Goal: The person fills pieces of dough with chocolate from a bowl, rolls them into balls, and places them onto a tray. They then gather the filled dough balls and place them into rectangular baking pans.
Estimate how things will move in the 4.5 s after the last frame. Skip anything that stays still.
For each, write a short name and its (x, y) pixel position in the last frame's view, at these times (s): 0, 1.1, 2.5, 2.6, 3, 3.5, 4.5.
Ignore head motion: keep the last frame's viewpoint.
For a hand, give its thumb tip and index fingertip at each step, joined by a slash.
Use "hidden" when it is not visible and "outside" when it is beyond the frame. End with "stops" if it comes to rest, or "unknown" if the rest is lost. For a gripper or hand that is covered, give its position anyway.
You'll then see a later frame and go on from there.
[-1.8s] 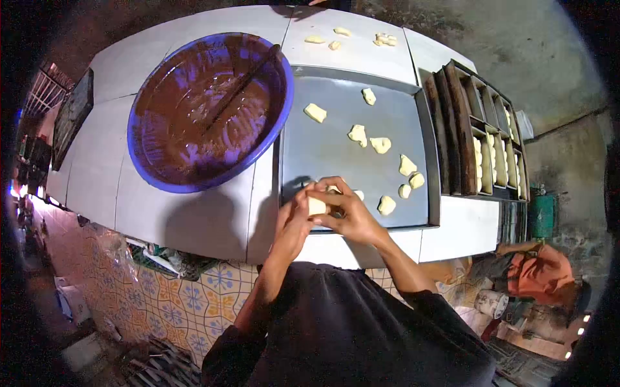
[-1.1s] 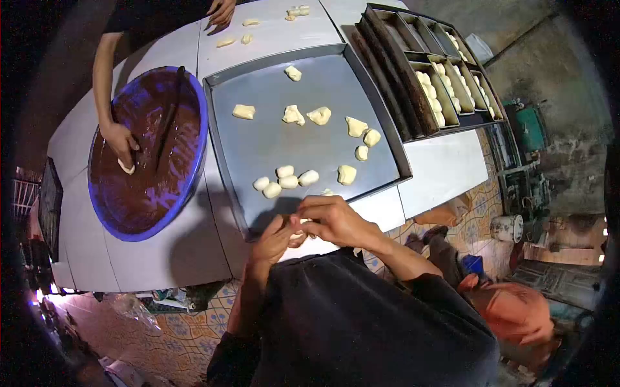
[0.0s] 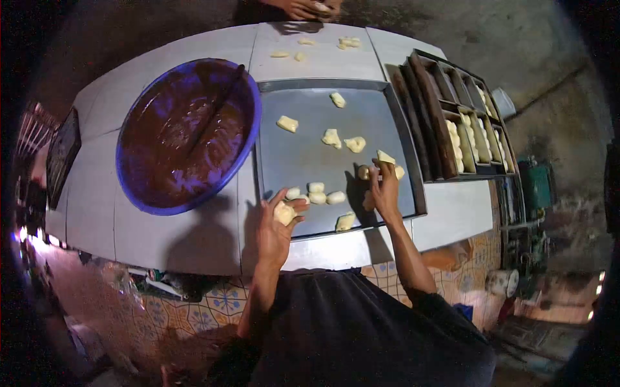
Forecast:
pale dough piece: (284, 213) (233, 126) (319, 226) (325, 226) (332, 180) (333, 187) (333, 187)
pale dough piece: (370, 201) (370, 201) (370, 201) (370, 201) (370, 201) (370, 198) (212, 138)
left hand: (260, 198)/(287, 187) (208, 104)/(231, 112) (314, 209)/(316, 219) (322, 215)/(319, 222) (309, 195)/(292, 174) (300, 199)/(287, 175) (216, 126)/(210, 119)
right hand: (371, 165)/(375, 156) (265, 154)/(281, 124) (318, 223)/(315, 214) (322, 223)/(321, 210) (337, 191)/(328, 170) (365, 208)/(363, 196) (254, 163)/(267, 129)

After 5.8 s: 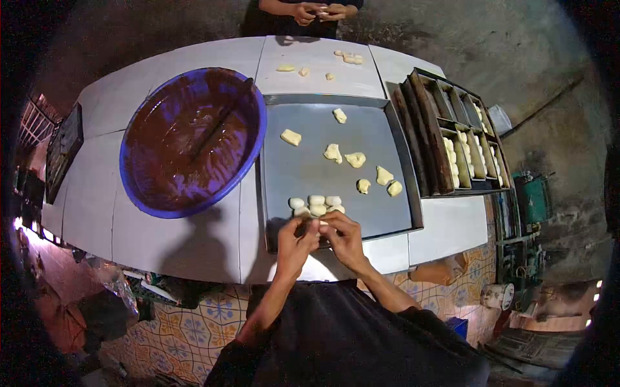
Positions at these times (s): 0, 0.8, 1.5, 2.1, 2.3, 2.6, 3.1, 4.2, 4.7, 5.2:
pale dough piece: (321, 224) (353, 211) stops
triangular dough piece: (384, 175) (384, 172) (294, 239) (311, 259) (314, 253) (312, 251) (273, 233) (252, 185) (265, 199) (275, 210)
left hand: (318, 221)/(317, 224) (293, 209)/(292, 200) (292, 221)/(295, 208) (314, 233)/(320, 247) (315, 230)/(322, 252) (319, 226)/(315, 248) (272, 218)/(273, 199) (181, 193)/(238, 170) (193, 151)/(189, 138) (258, 203)/(268, 197)
right hand: (320, 226)/(317, 215) (380, 179)/(377, 163) (292, 255)/(286, 202) (318, 251)/(316, 244) (322, 243)/(318, 235) (330, 236)/(329, 234) (365, 174)/(360, 174) (255, 211)/(261, 163) (235, 180)/(256, 146) (281, 209)/(281, 198)

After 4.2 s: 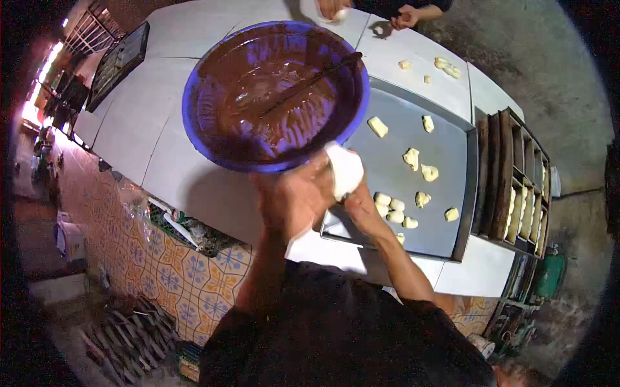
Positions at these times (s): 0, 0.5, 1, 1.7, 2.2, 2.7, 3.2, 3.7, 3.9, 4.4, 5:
cluster of filled dough balls: (390, 209) (390, 209) (390, 209) (390, 209) (390, 209) (390, 208) (444, 211) (574, 185) (540, 158) (535, 167) (535, 167)
triangular dough piece: (344, 170) (348, 187) (350, 200) (387, 245) (412, 212) hidden hidden hidden hidden hidden hidden
small dough piece: (422, 199) (422, 199) (422, 199) (422, 199) (422, 199) (422, 199) (422, 199) (422, 199) (422, 199) (422, 199) (357, 222)
left hand: (268, 155)/(338, 150) (275, 105)/(273, 90) (340, 190)/(349, 185) (389, 239)/(383, 221) (373, 217)/(375, 186) (368, 215)/(380, 184) (455, 196)/(446, 163) (538, 259)/(544, 249) (520, 243)/(527, 233) (450, 223)/(448, 220) (367, 217)/(374, 208)
right hand: (339, 199)/(355, 147) (323, 156)/(352, 126) (357, 202)/(359, 189) (392, 236)/(392, 221) (413, 223)/(417, 202) (409, 227)/(418, 197) (439, 221)/(442, 197) (570, 183)/(576, 178) (539, 156)/(542, 153) (493, 241)/(490, 231) (380, 242)/(395, 208)

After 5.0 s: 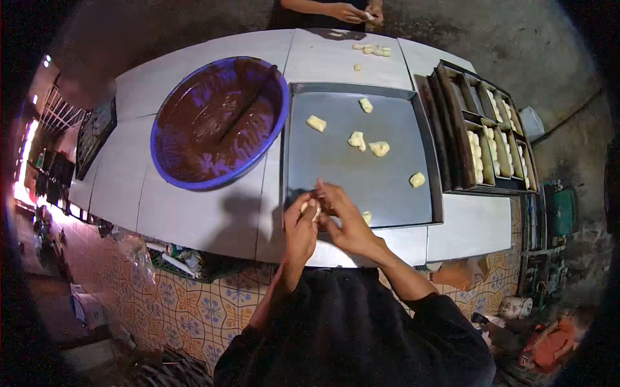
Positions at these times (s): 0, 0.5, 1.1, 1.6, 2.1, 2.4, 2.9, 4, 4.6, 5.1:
small dough piece: (311, 209) (308, 206) (301, 203) (292, 176) (291, 184) (290, 189) (289, 195) (308, 204) (323, 215) (411, 217)
left hand: (309, 198)/(317, 190) (290, 204)/(292, 191) (288, 194)/(285, 189) (205, 183)/(269, 159) (215, 125)/(218, 127) (226, 155)/(230, 159) (280, 201)/(279, 188) (295, 205)/(302, 196) (324, 209)/(322, 211) (425, 211)/(430, 179)
right hand: (321, 215)/(317, 177) (306, 211)/(304, 194) (293, 199)/(293, 192) (276, 183)/(278, 154) (251, 153)/(281, 121) (275, 167)/(276, 155) (291, 220)/(286, 206) (314, 217)/(310, 201) (326, 215)/(324, 207) (426, 206)/(438, 184)

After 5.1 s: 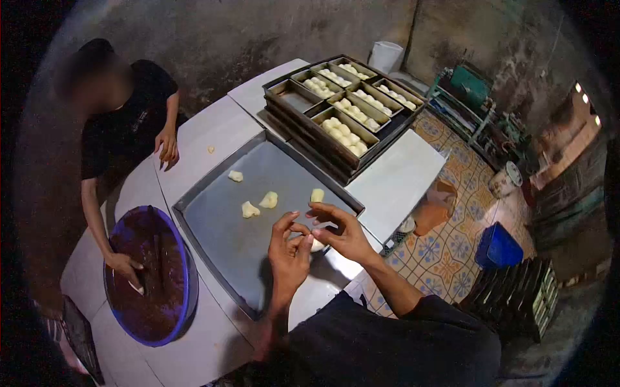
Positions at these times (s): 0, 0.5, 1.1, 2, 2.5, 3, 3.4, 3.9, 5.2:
small dough piece: (316, 242) (302, 231) (287, 235) stops
oblong dough piece: (317, 195) (317, 195) (291, 220) (132, 293) (166, 297) (230, 298) (262, 298) (293, 228) (296, 230)
dimpled dough piece: (269, 199) (269, 199) (269, 199) (269, 199) (269, 199) (269, 199) (269, 199) (269, 199) (168, 289)
left hand: (314, 235)/(295, 209) (282, 257)/(269, 234) (248, 288)/(242, 278) (127, 284)/(134, 290) (155, 289)/(163, 290) (233, 304)/(221, 291) (250, 292)/(230, 286) (239, 281)/(230, 273) (128, 306)/(146, 288)
right hand: (314, 228)/(311, 202) (300, 238)/(291, 212) (283, 227)/(286, 216) (188, 292)/(190, 257) (195, 288)/(197, 261) (242, 303)/(226, 300) (255, 293)/(250, 287) (298, 227)/(293, 213) (195, 304)/(192, 260)

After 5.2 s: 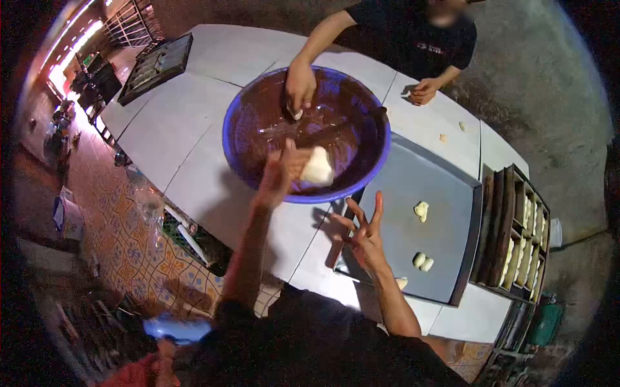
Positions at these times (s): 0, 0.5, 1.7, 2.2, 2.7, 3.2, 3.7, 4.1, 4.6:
dimpled dough piece: (316, 166) (279, 152) (393, 279) (412, 262) (428, 247) stops
ragged dough piece: (421, 210) (421, 210) (421, 210) (422, 209) (368, 254) (353, 245) (363, 245) (357, 246) hidden
left hand: (292, 138)/(317, 148) (303, 123)/(293, 136) (405, 277)/(406, 248) (369, 240)/(373, 232) (367, 247)/(365, 239) (342, 244)/(350, 231) (348, 244)/(347, 218) (344, 240)/(353, 234) (292, 108)/(286, 113)
right hand: (353, 227)/(380, 193) (348, 214)/(379, 187) (403, 277)/(398, 264) (431, 213)/(435, 199) (367, 244)/(366, 234) (358, 247)/(362, 231) (360, 250)/(365, 230) (348, 240)/(343, 226) (367, 199)/(399, 182)

